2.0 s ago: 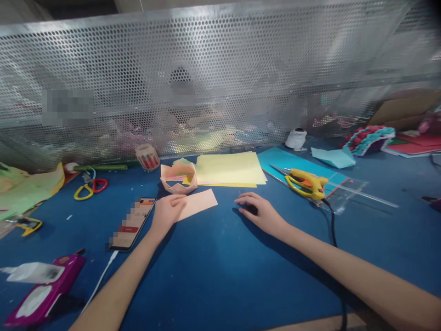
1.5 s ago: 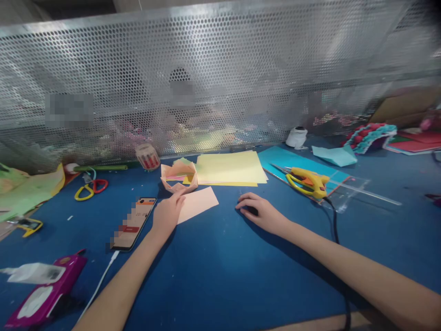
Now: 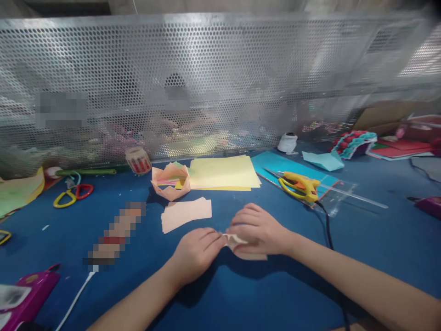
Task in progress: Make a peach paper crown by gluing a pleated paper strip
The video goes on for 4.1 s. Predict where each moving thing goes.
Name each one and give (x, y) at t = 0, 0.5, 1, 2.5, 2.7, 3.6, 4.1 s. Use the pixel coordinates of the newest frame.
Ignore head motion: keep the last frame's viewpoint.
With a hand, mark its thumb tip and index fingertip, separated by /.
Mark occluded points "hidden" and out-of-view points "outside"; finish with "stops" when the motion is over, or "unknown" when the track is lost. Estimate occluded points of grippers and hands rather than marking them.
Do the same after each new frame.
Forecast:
single peach paper strip: (238, 245) (228, 236) (225, 242) (228, 240) stops
left hand: (221, 241)/(227, 237) (221, 251)/(232, 242) (260, 307)/(253, 256) (236, 277)/(245, 254) (236, 277)/(245, 255) unknown
right hand: (236, 249)/(228, 228) (241, 240)/(239, 246) (238, 237)/(243, 244) (235, 230)/(242, 229) (241, 228)/(245, 229) (248, 226)/(245, 230) (244, 234)/(239, 240)

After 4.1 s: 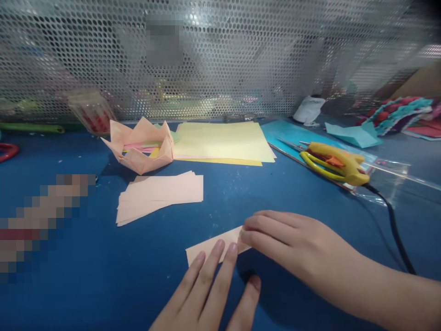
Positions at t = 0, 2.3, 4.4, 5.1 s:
single peach paper strip: (227, 244) (220, 246) (233, 234) (222, 219)
right hand: (260, 241)/(245, 248) (261, 255)/(246, 255) (248, 286)/(245, 280) (228, 210)/(226, 211)

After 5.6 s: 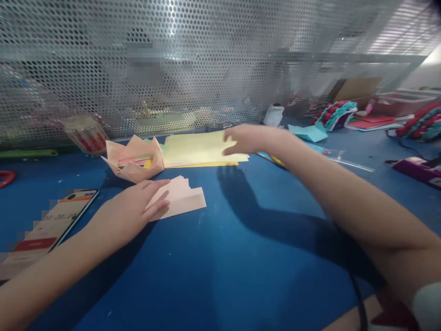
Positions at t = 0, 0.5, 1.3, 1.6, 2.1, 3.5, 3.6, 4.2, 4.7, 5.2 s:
stack of peach paper strips: (172, 187) (172, 187) (181, 213) (172, 199) (168, 207) (207, 219) (209, 206) (201, 212) (202, 215) (201, 212)
single peach paper strip: (179, 203) (174, 204) (204, 235) (181, 209) (170, 211) hidden hidden hidden hidden hidden
large scissors with red and yellow handles: (275, 159) (275, 155) (248, 155) (252, 167) (257, 169) stops
left hand: (170, 199)/(171, 185) (163, 199)/(157, 184) (204, 252)/(193, 205) (177, 212)/(158, 178) (161, 217)/(155, 188) (193, 220)/(195, 193) (190, 214)/(184, 184) (190, 214)/(187, 183) (186, 212)/(179, 188) (191, 216)/(192, 215)
right hand: (225, 155)/(225, 146) (276, 164)/(281, 166) (268, 137)/(266, 151) (266, 149)/(264, 161) (258, 156)/(256, 159) (233, 213)/(213, 203) (233, 203)/(216, 191) (229, 201)/(211, 189) (233, 195)/(216, 191) (235, 195)/(213, 189)

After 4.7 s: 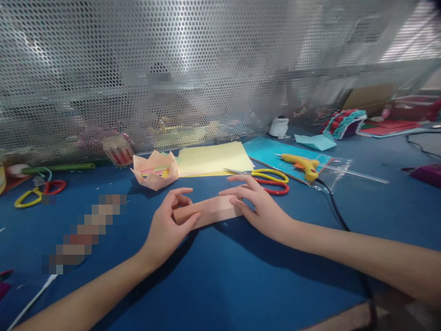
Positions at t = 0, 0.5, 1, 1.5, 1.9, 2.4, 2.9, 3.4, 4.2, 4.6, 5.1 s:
stack of peach paper strips: (209, 211) (208, 208) (207, 207) (210, 210) (210, 212) (194, 218) (161, 224) (184, 224) (179, 216) (185, 212) (193, 232)
left hand: (197, 212)/(192, 192) (201, 215)/(202, 215) (201, 217)/(204, 223) (205, 218)/(209, 225) (203, 215)/(204, 228) (201, 220)/(205, 225) (191, 217)/(209, 232) (208, 225)/(221, 239) (204, 218)/(213, 229) (206, 217)/(213, 221) (216, 239)/(211, 254)
right hand: (236, 199)/(221, 195) (237, 198)/(219, 194) (236, 198)/(219, 186) (236, 200)/(221, 180) (239, 200)/(219, 200) (222, 219)/(209, 214) (222, 248)/(207, 236) (223, 225)/(211, 212) (225, 223)/(213, 211) (225, 223)/(214, 210) (233, 197)/(229, 193)

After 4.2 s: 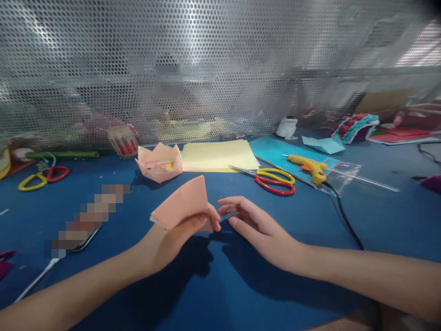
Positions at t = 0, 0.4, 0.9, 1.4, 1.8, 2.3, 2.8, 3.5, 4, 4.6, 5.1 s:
stack of peach paper strips: (186, 208) (191, 205) (199, 224) (213, 250) (210, 252) (187, 229) (188, 238) (191, 240) (205, 258) stops
large scissors with red and yellow handles: (267, 178) (267, 178) (267, 178) (266, 177) (266, 178) (284, 202) (285, 216) (289, 216) (285, 234) stops
left hand: (211, 211)/(219, 223) (212, 211)/(219, 215) (222, 233)/(216, 248) (234, 262)/(230, 276) (234, 252)/(231, 278) (206, 226)/(214, 245) (207, 232)/(224, 252) (209, 233)/(232, 254) (224, 255)/(248, 271) (226, 254)/(248, 272) (230, 259)/(249, 271)
right hand: (231, 218)/(219, 205) (231, 218)/(220, 205) (240, 193)/(235, 189) (268, 186)/(272, 177) (264, 181)/(262, 183) (278, 216)/(270, 207) (283, 237)/(264, 216) (296, 246)/(256, 202) (305, 283)/(248, 219) (310, 289)/(245, 212) (312, 291)/(243, 213)

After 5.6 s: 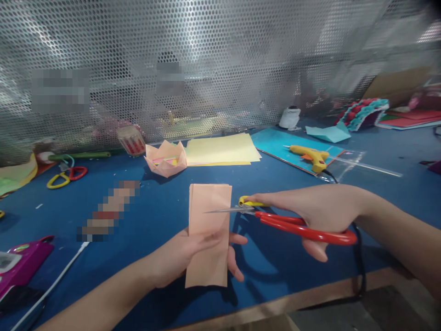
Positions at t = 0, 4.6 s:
stack of peach paper strips: (209, 234) (206, 218)
right hand: (308, 268)/(244, 200) (279, 223)/(281, 207)

